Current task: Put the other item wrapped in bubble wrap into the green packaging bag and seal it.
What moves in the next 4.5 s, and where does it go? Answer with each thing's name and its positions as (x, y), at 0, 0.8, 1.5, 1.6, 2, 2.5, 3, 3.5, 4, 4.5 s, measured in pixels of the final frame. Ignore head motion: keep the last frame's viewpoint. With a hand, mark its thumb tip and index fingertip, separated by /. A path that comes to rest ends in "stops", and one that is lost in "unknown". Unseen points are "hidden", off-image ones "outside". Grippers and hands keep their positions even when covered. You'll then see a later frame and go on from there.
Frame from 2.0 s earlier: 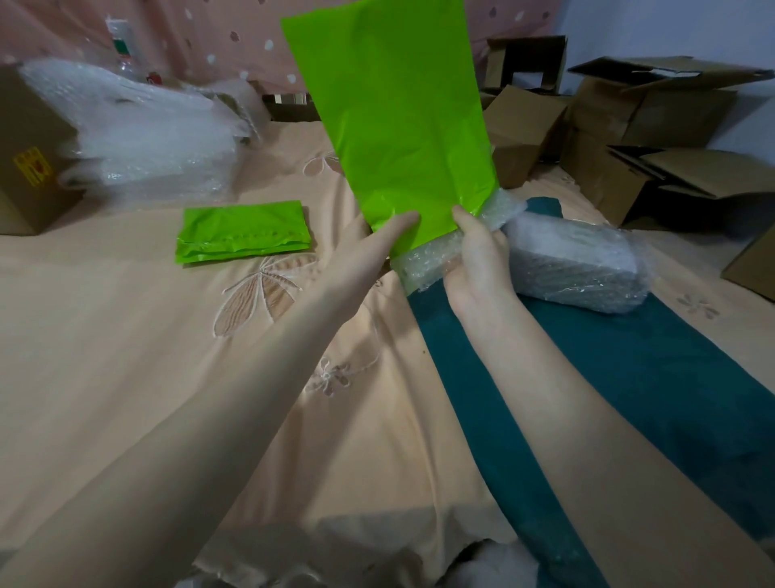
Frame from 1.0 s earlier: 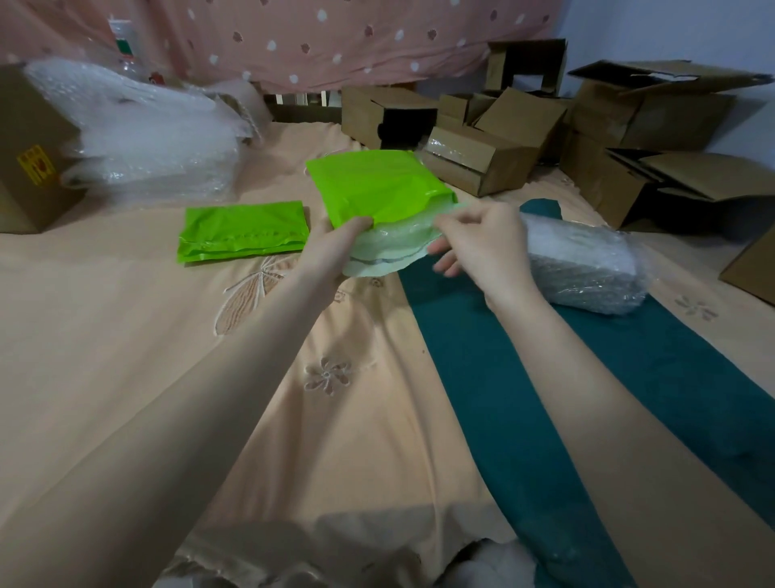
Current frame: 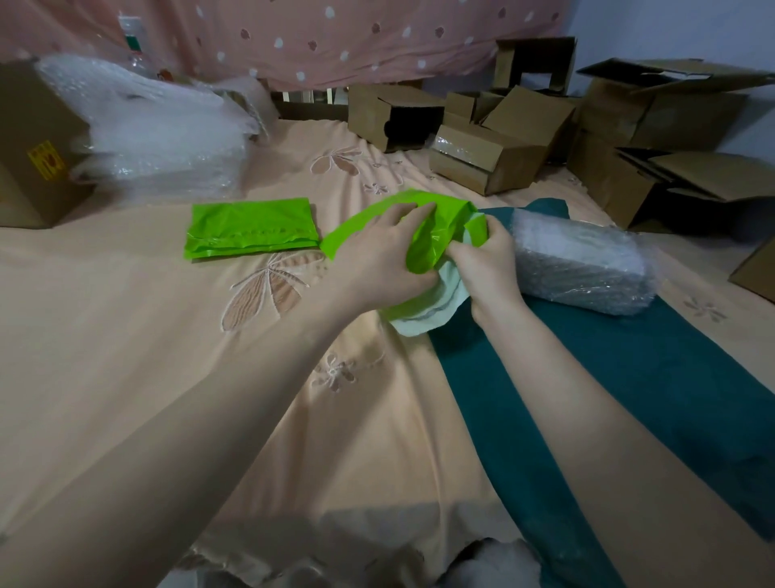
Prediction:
bright green mailer bag: (418, 236) (410, 262) (406, 258) (406, 258) (415, 250) (395, 248) (395, 253) (384, 267) (371, 254) (370, 256)
left hand: (432, 267)/(430, 195) (404, 271)/(399, 245) (376, 264)/(392, 249) (382, 266)/(400, 248) (417, 232)/(406, 200) (385, 232)/(354, 207) (374, 235)/(356, 217) (356, 256)/(316, 211) (417, 281)/(430, 265) (413, 281)/(424, 264)
right hand: (435, 246)/(449, 227) (438, 266)/(420, 243) (434, 225)/(421, 239) (424, 238)/(417, 244) (440, 241)/(458, 229) (414, 253)/(434, 220) (430, 239)/(450, 220) (425, 260)/(444, 238) (432, 280)/(445, 253) (461, 308)/(451, 278)

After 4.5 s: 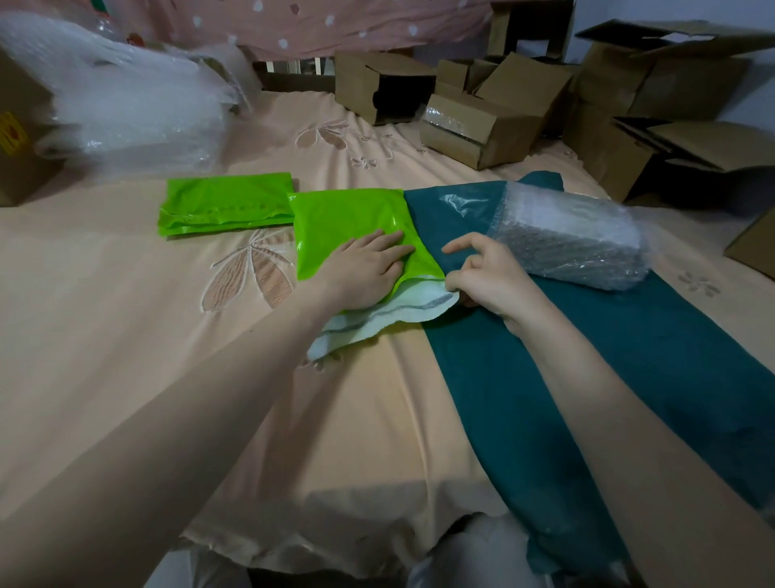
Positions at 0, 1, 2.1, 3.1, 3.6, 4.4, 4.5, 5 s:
bright green mailer bag: (356, 233) (354, 254) (363, 221) (356, 235) (359, 233) (361, 239) (361, 237) (365, 231)
left hand: (401, 258)/(413, 241) (282, 265)/(315, 256) (303, 224)/(289, 245) (308, 198)/(288, 233) (271, 172)/(304, 183) (303, 201)/(300, 189) (307, 202)/(300, 187) (270, 170)/(299, 181)
right hand: (450, 285)/(440, 254) (404, 266)/(393, 245) (403, 198)/(411, 225) (401, 209)/(404, 216) (403, 212)/(408, 202) (406, 199)/(410, 204) (408, 197)/(410, 202) (413, 199)/(418, 204)

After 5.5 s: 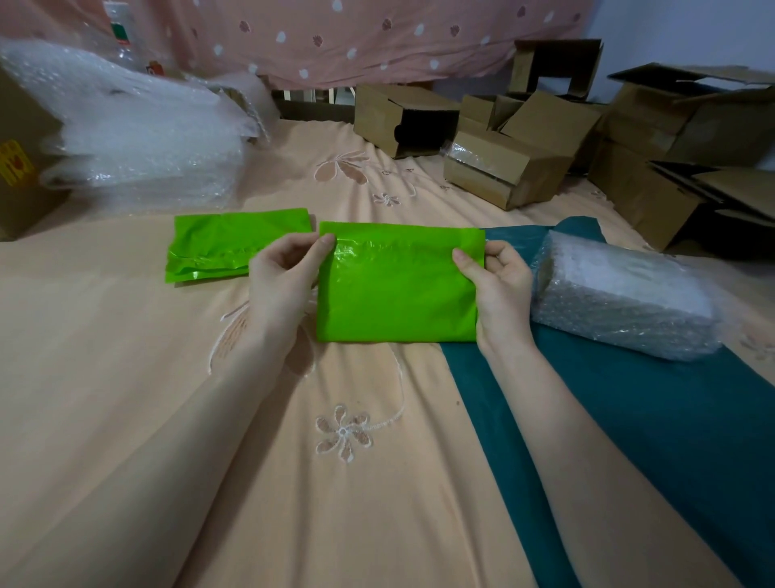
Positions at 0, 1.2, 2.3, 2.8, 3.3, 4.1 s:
bright green mailer bag: (398, 284) (395, 290) (399, 287) (399, 292) (373, 269) (270, 216)
left hand: (331, 237)/(329, 241) (393, 251)/(356, 240) (362, 240)/(356, 240) (341, 236)/(353, 244) (293, 223)/(295, 229) (209, 214)/(178, 183)
right hand: (452, 252)/(468, 252) (404, 254)/(475, 210) (443, 240)/(476, 218) (465, 243)/(468, 228) (445, 223)/(434, 232) (320, 228)/(318, 198)

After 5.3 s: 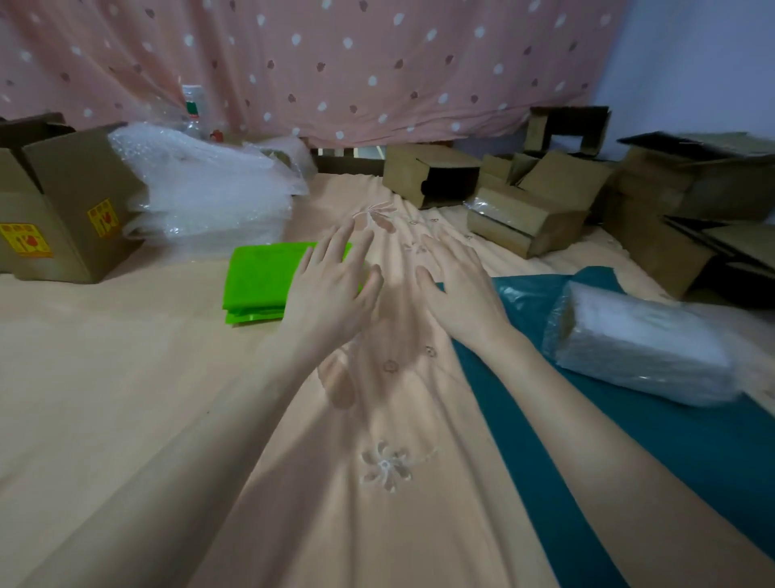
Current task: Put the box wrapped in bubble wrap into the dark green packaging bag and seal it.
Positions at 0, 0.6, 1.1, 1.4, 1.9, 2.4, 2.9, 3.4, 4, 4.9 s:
bubble-wrapped box: (644, 343) (644, 343) (637, 341) (650, 319) (677, 286) (723, 324) (709, 362) (702, 371) outside outside
dark green mailer bag: (636, 443) (636, 443) (636, 443) (636, 443) (636, 443) (636, 443) (569, 435) (530, 385) (548, 374) (557, 371)
left hand: (373, 267)/(368, 229) (588, 323)/(568, 295) (608, 318)/(556, 305) (650, 312)/(546, 285) (652, 294)/(571, 269) (584, 354)/(580, 334) (602, 429)/(569, 373) (557, 387)/(536, 343) (699, 532)/(678, 451) (649, 464)/(623, 447)
right hand: (423, 264)/(422, 228) (681, 322)/(712, 293) (692, 336)/(693, 327) (698, 338)/(710, 314) (760, 301)/(703, 318) outside/(733, 306) (753, 345)/(717, 334) (753, 350)/(729, 343) outside outside

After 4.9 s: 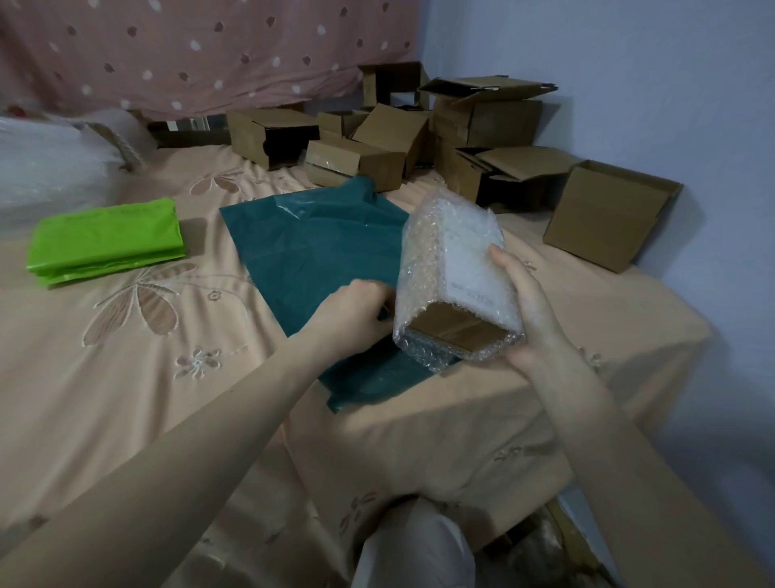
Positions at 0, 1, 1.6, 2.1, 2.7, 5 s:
bubble-wrapped box: (455, 279) (445, 277) (419, 256) (396, 252) (379, 256) hidden
dark green mailer bag: (357, 273) (363, 292) (356, 311) (366, 292) (354, 286) (349, 214)
left hand: (399, 315)/(388, 310) (408, 232)/(407, 234) (418, 273)/(393, 242) (366, 237)/(381, 207) (365, 234)/(368, 216) (275, 226)/(278, 195)
right hand: (484, 247)/(463, 250) (465, 231)/(447, 253) (412, 230)/(430, 251) (533, 232)/(519, 188) (441, 235)/(436, 235) (443, 176)/(432, 170)

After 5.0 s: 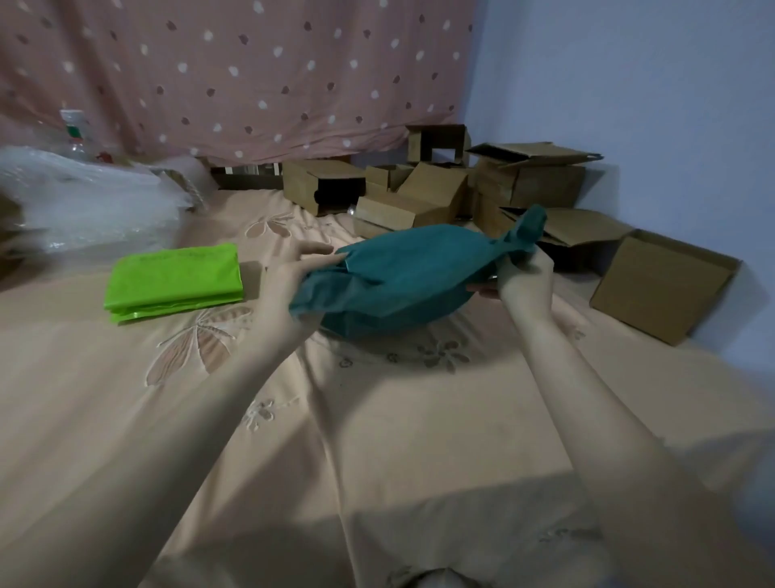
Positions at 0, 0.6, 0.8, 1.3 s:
dark green mailer bag: (406, 276) (440, 123) (435, 113) (444, 83)
left hand: (340, 287)/(343, 257) (329, 26)/(326, 31) outside outside
right hand: (501, 247)/(490, 242) (609, 50)/(594, 65) (619, 21)/(610, 30) outside

